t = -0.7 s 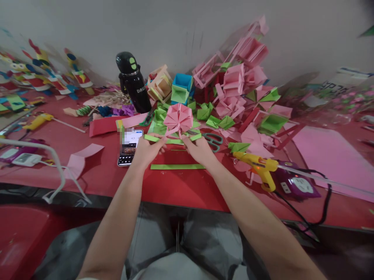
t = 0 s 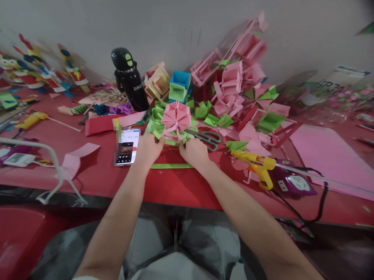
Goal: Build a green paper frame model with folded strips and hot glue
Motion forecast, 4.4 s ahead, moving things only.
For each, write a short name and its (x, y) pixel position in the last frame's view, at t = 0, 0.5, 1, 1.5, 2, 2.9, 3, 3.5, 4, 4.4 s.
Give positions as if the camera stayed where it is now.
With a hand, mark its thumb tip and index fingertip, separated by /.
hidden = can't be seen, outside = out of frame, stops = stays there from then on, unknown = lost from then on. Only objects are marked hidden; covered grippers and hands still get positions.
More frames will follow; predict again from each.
left hand: (165, 137)/(161, 147) (163, 139)/(162, 139) (159, 138)/(158, 135) (162, 142)/(162, 137) (165, 139)/(162, 139) (162, 141)/(168, 130) (162, 140)/(168, 129) (163, 140)/(173, 133) (167, 140)/(169, 128) (165, 136)/(168, 127)
right hand: (180, 141)/(184, 146) (179, 140)/(184, 148) (180, 142)/(182, 151) (180, 142)/(184, 150) (181, 141)/(186, 146) (183, 142)/(184, 142) (182, 141)/(183, 142) (182, 141)/(181, 142) (186, 130)/(186, 140) (183, 133)/(180, 131)

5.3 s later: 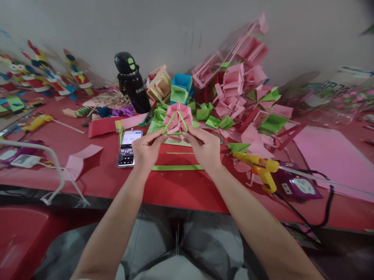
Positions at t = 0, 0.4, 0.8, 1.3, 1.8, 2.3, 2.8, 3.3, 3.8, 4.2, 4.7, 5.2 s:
creased green paper strip: (176, 134) (177, 135) (177, 135) (178, 136) (178, 136) (175, 139) (174, 139) (174, 139) (174, 139) (185, 143) (196, 149) (195, 149)
left hand: (165, 135)/(163, 129) (166, 136)/(163, 130) (167, 136)/(165, 131) (168, 138)/(167, 136) (169, 138)/(169, 132) (165, 141)/(169, 135) (164, 142)/(168, 136) (162, 141)/(169, 137) (164, 142)/(167, 138) (182, 156)/(180, 149) (203, 139)/(199, 142) (199, 138)/(196, 142)
right hand: (185, 133)/(181, 130) (185, 134)/(183, 132) (187, 135)/(186, 138) (189, 138)/(187, 140) (186, 138)/(184, 137) (182, 145)/(182, 145) (184, 145)/(181, 144) (182, 144)/(180, 146) (183, 143)/(180, 144) (190, 135)/(188, 138) (202, 135)/(205, 138) (205, 140)/(195, 139)

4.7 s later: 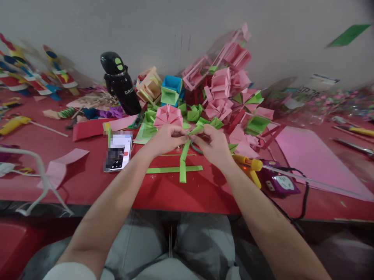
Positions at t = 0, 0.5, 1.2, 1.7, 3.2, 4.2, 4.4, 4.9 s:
creased green paper strip: (185, 150) (184, 150) (183, 149) (188, 150) (184, 136) (184, 137) (184, 138) (151, 116)
left hand: (192, 140)/(188, 144) (188, 140)/(186, 144) (187, 141)/(186, 140) (187, 136)/(184, 138) (180, 126)/(178, 140) (178, 128)/(173, 143) (179, 131)/(173, 146) (146, 108)/(146, 128)
right hand: (191, 136)/(193, 140) (193, 141)/(184, 140) (190, 139)/(185, 139) (186, 142)/(188, 141) (188, 140)/(186, 141) (191, 139)/(189, 146) (190, 139)/(192, 149) (179, 143)/(182, 131)

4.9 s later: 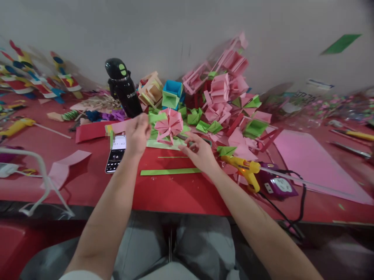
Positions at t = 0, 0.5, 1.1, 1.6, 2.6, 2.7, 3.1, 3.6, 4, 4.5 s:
pink origami pavilion model: (169, 124) (168, 120) (212, 26) (194, 85) stops
creased green paper strip: (153, 119) (140, 109) (142, 110) (170, 124) (173, 134) (175, 132) (178, 131) (192, 131) (202, 129) (200, 130)
left hand: (148, 111)/(148, 130) (129, 104)/(139, 122) (131, 105)/(140, 125) (169, 124)/(165, 139) (174, 127)/(172, 139) (177, 132)/(175, 133) (172, 131)/(170, 131) (171, 140)/(168, 141) (167, 175)/(166, 171) (168, 170)/(168, 170)
right hand: (179, 145)/(182, 134) (172, 133)/(172, 135) (202, 40)/(212, 39) (179, 122)/(176, 123) (174, 138)/(175, 132) (177, 135)/(177, 133) (184, 129)/(186, 130) (182, 137)/(185, 136) (187, 131)/(190, 129) (185, 130)/(189, 129)

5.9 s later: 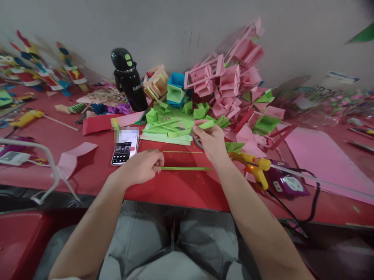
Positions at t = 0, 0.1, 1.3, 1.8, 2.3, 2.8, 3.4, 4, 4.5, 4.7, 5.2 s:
creased green paper strip: (206, 124) (206, 124) (179, 145) (194, 146) (207, 137) (207, 129) (189, 146) (189, 145) (191, 144) (193, 141) (196, 135)
long green paper strip: (181, 169) (181, 169) (175, 122) (181, 123) (184, 139) (170, 125) (186, 139) (187, 143) (189, 144) (190, 141) (194, 137)
left hand: (156, 166)/(159, 167) (156, 167)/(159, 168) (156, 122)/(153, 119) (159, 132)/(157, 129) (189, 139)/(186, 143) (175, 119)/(173, 123) (192, 138)/(190, 137) (193, 146)/(190, 140) (191, 149)/(193, 140) (195, 149)/(195, 140) (188, 159)/(196, 147)
right hand: (192, 126)/(196, 125) (192, 126)/(195, 125) (178, 137)/(179, 134) (195, 121)/(191, 123) (200, 116)/(199, 112) (204, 115)/(200, 119) (188, 128)/(191, 130) (191, 123)/(195, 124) (191, 123)/(192, 120) (195, 122)/(196, 118) (203, 119)/(205, 116)

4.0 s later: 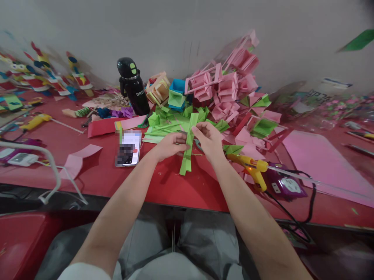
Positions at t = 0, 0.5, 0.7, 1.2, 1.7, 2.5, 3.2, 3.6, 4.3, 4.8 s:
creased green paper strip: (189, 147) (191, 146) (193, 143) (196, 138) (195, 139) (188, 145) (185, 144) (184, 145) (180, 151) (179, 154)
long green paper strip: (188, 145) (189, 146) (190, 144) (194, 140) (193, 141) (188, 149) (183, 147) (182, 149) (178, 152) (180, 156)
left hand: (193, 148)/(190, 143) (191, 151)/(194, 143) (195, 152)/(195, 143) (189, 161)/(196, 149) (195, 152)/(196, 152) (196, 138)/(195, 142) (193, 135)/(193, 139) (194, 137)/(193, 143) (191, 134)/(189, 143) (192, 135)/(189, 141)
right hand: (191, 127)/(195, 128) (191, 127)/(192, 124) (195, 126)/(196, 121) (203, 123)/(204, 120) (202, 123)/(204, 121) (197, 124)/(200, 128) (199, 122)/(197, 129) (190, 133)/(193, 137) (191, 140)/(188, 138) (189, 133)/(190, 138)

